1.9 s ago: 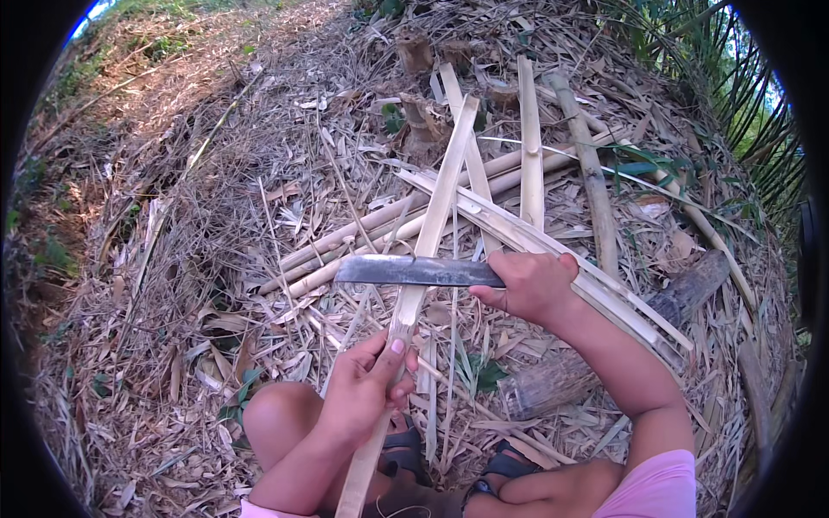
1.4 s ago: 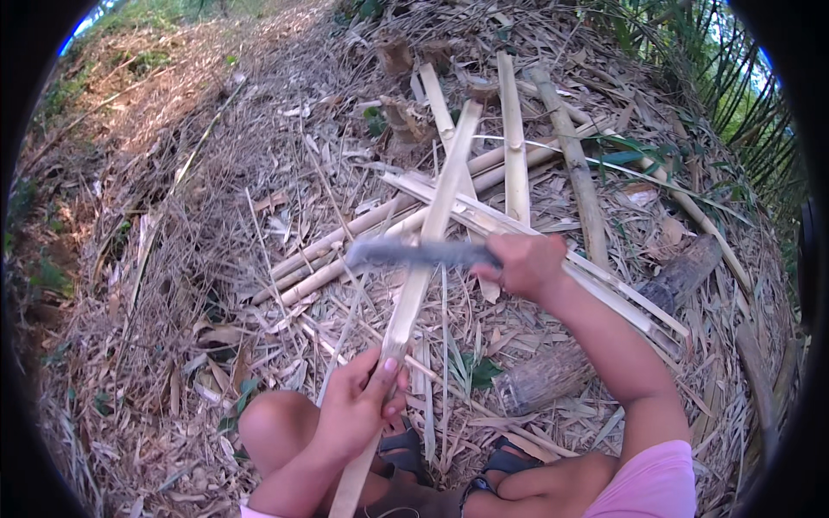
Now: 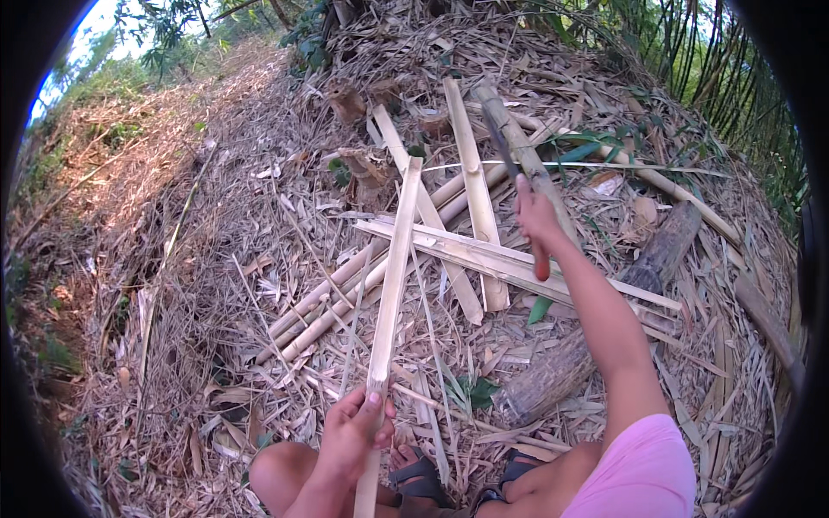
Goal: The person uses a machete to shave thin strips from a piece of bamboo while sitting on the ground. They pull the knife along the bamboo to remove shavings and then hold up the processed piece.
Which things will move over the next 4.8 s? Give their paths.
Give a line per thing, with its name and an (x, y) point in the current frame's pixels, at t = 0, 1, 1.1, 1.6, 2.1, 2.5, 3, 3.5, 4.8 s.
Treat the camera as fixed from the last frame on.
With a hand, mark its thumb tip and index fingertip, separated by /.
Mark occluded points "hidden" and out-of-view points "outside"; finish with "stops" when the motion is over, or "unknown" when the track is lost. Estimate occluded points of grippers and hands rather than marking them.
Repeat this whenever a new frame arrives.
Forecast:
machete with reddish handle: (514, 175) (376, 389) (385, 352) (366, 392) (444, 233) (386, 350) (373, 392) (395, 365) (376, 384)
long flat bamboo strip: (387, 317) (380, 350) (379, 337) (379, 342) (384, 346) (380, 340) (375, 351) (377, 344) (379, 334)
left hand: (377, 395)/(389, 388) (373, 386)/(387, 383) (375, 391)/(393, 387) (375, 392)/(386, 392) (380, 396)/(394, 381) (362, 387)/(385, 373) (378, 394)/(390, 408) (380, 384)/(397, 398) (382, 392)/(402, 404)
right hand: (515, 179)/(518, 208) (406, 397)/(436, 363) (414, 364)/(445, 335) (397, 403)/(429, 365) (466, 251)/(493, 256) (421, 368)/(452, 351) (403, 405)/(438, 372) (419, 379)/(450, 344) (403, 390)/(440, 356)

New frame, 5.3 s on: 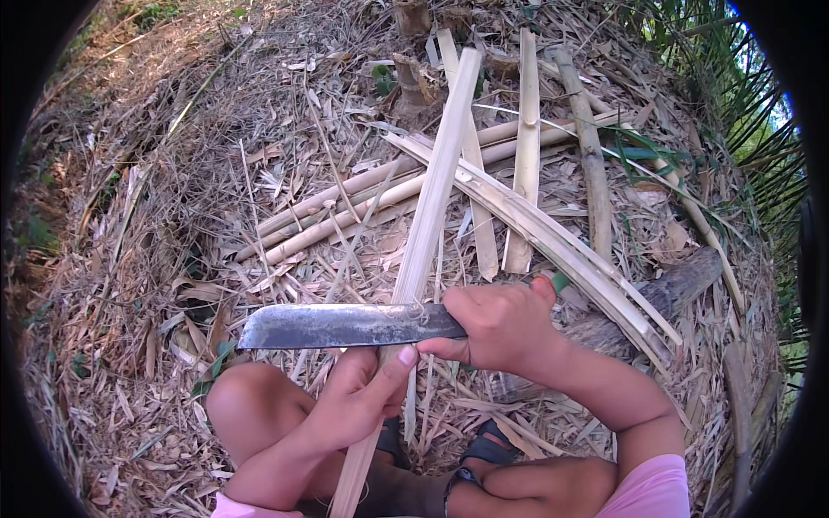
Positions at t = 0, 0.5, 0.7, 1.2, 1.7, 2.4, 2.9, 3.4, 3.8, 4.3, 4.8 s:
machete with reddish handle: (389, 324) (418, 274) (389, 318) (445, 248) (485, 208) (380, 340) (506, 204) (437, 285) (420, 317) (379, 341) (385, 348)
long flat bamboo strip: (413, 276) (417, 263) (416, 276) (420, 290) (433, 304) (427, 298) (435, 301) (427, 296) (417, 287) (412, 286) (410, 291)
left hand: (411, 355)/(419, 359) (404, 335)/(417, 342) (400, 344)/(416, 356) (405, 354)/(421, 375) (402, 371)/(413, 388) (410, 360)/(422, 367) (408, 364)/(423, 367) (407, 371)/(423, 371) (401, 357)/(409, 352) (394, 353)/(405, 367) (397, 358)/(408, 374)
right hand: (419, 349)/(469, 317) (455, 301)/(490, 293) (417, 347)/(465, 329) (463, 289)/(502, 284) (479, 260)/(509, 266) (409, 362)/(456, 333) (513, 238)/(529, 248) (478, 283)/(508, 281) (441, 331)/(476, 319) (407, 370)/(448, 339) (412, 368)/(455, 333)

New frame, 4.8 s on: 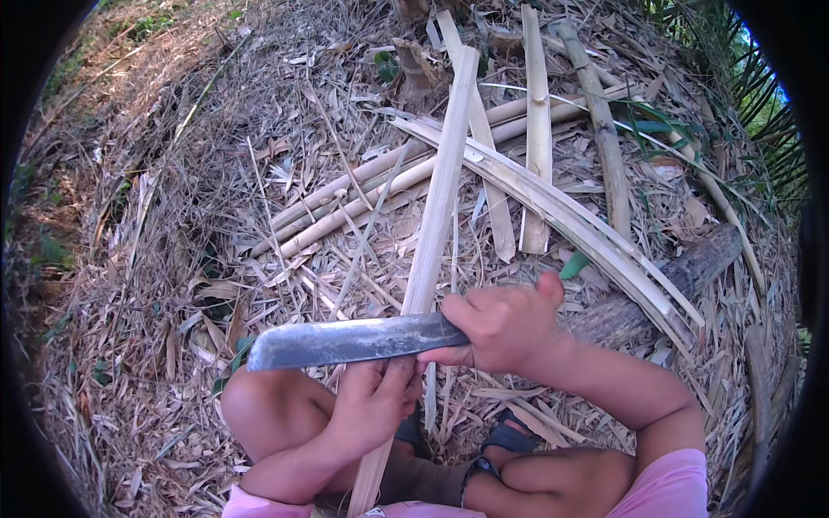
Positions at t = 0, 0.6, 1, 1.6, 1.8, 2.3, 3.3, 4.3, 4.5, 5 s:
machete with reddish handle: (399, 335) (512, 189) (405, 316) (385, 353) (387, 349) (386, 340) (403, 326) (484, 191) (440, 272) (520, 169)
long flat bamboo strip: (424, 276) (407, 272) (423, 264) (429, 266) (425, 266) (421, 264) (415, 277) (445, 278) (444, 249) (461, 265)
left hand: (411, 346)/(423, 362) (389, 318)/(414, 294) (404, 328)/(428, 325) (409, 377)/(431, 345) (400, 376)/(427, 354) (407, 358)/(429, 369) (395, 331)/(418, 345) (405, 364)/(423, 382) (408, 356)/(425, 371) (411, 382)/(430, 399)
right hand: (428, 355)/(471, 318) (534, 221)/(541, 254) (450, 343)/(490, 318) (426, 374)/(476, 334) (427, 376)/(478, 332) (426, 364)/(477, 325) (438, 334)/(480, 291) (501, 242)/(535, 229) (475, 289)/(512, 266) (545, 184)/(567, 186)

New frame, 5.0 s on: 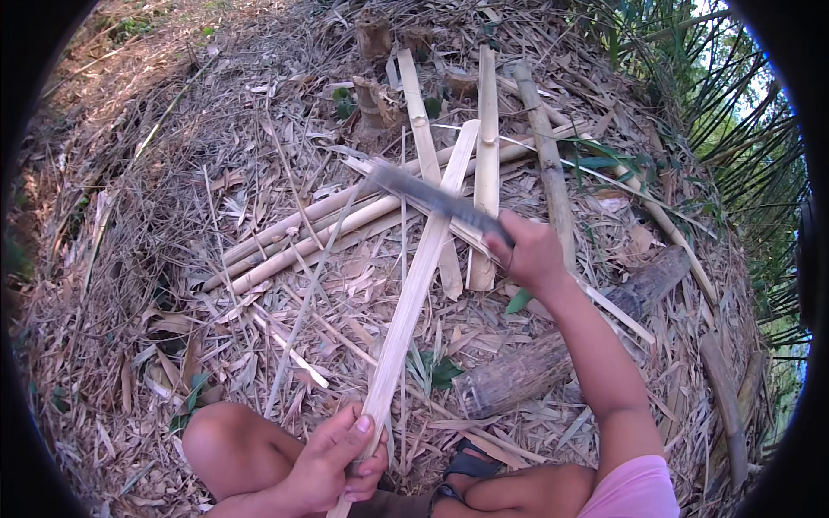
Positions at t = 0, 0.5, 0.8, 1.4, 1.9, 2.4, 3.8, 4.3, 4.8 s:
machete with reddish handle: (464, 212) (515, 176) (499, 192) (453, 259) (395, 282) (383, 382) (449, 317) (382, 374) (427, 286)
long flat bamboo strip: (408, 308) (428, 305) (425, 296) (398, 283) (400, 239) (418, 270) (441, 281) (414, 281) (422, 260)
left hand: (367, 420)/(387, 435) (363, 424)/(377, 436) (364, 413)/(376, 428) (371, 369)/(378, 364) (379, 289)/(410, 303) (378, 333)/(402, 367) (394, 379)/(418, 408) (381, 376)/(398, 398) (376, 364)/(401, 392)
right hand: (487, 227)/(509, 227) (511, 203)/(524, 214) (517, 205)/(528, 214) (453, 285)/(453, 274) (417, 333)/(453, 283) (396, 400)/(462, 345) (473, 295)/(529, 272) (405, 376)/(483, 342) (442, 322)/(502, 285)

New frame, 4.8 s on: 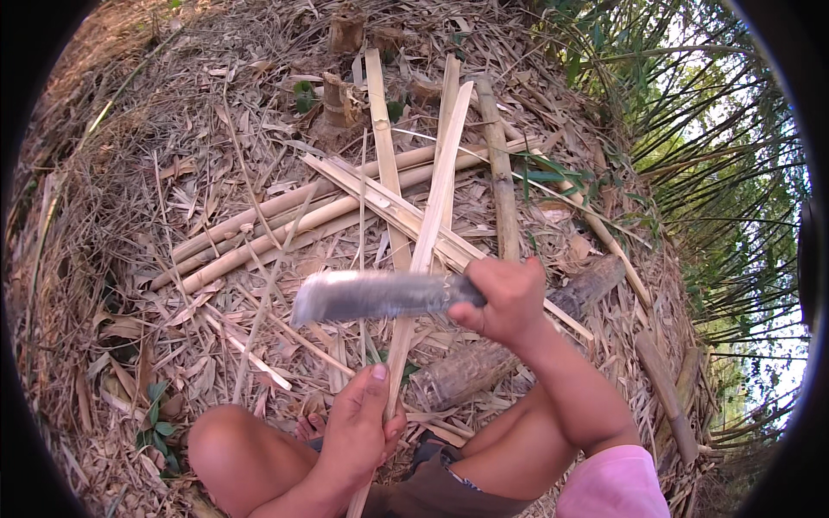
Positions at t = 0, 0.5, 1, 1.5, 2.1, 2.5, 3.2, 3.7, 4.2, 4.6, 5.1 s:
machete with reddish handle: (417, 294) (434, 314) (415, 301) (488, 215) (437, 269) (429, 290) (526, 173) (543, 192) (562, 190) (514, 189) (372, 370)
long flat bamboo strip: (417, 272) (429, 284) (420, 272) (449, 294) (413, 297) (423, 275) (458, 309) (470, 319) (475, 292) (434, 278) (384, 284)
left hand: (379, 368)/(401, 391) (392, 370)/(411, 394) (378, 359)/(400, 388) (401, 383)/(419, 413) (385, 370)/(403, 401) (385, 368)/(403, 399) (401, 397)/(415, 424) (405, 401)/(415, 433) (399, 412)/(405, 433) (392, 374)/(409, 396) (362, 368)/(376, 360)
right hand: (437, 327)/(480, 293) (459, 305)/(494, 271) (452, 325)/(484, 315) (483, 263)/(512, 266) (453, 306)/(496, 291) (443, 310)/(488, 279) (515, 211)/(533, 223) (545, 204)/(554, 225) (561, 196)/(556, 221) (520, 208)/(516, 237) (390, 389)/(436, 347)

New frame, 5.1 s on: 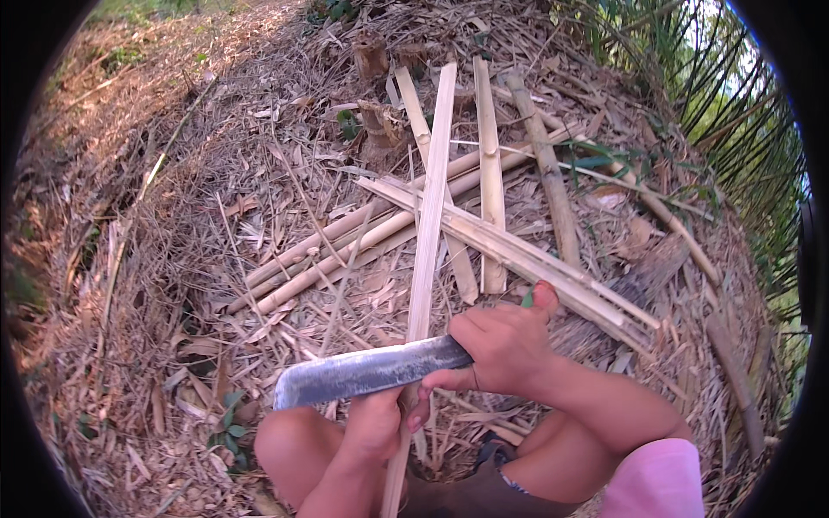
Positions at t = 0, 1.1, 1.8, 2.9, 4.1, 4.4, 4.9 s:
machete with reddish handle: (412, 361) (465, 233) (513, 185) (579, 186) (483, 243) (442, 259) (470, 248)
long flat bamboo strip: (422, 285) (440, 288) (467, 290) (429, 263) (408, 280) (423, 289) (441, 295)
left hand: (404, 360)/(420, 355) (414, 370)/(433, 387) (432, 389)/(440, 400) (408, 348)/(422, 356) (387, 347)/(405, 352) (396, 349)/(417, 360) (416, 348)/(451, 357)
right hand: (427, 378)/(474, 339) (476, 270)/(520, 263) (528, 202)/(548, 219) (598, 185)/(573, 234) (475, 267)/(461, 303) (434, 316)/(434, 317) (455, 283)/(466, 305)

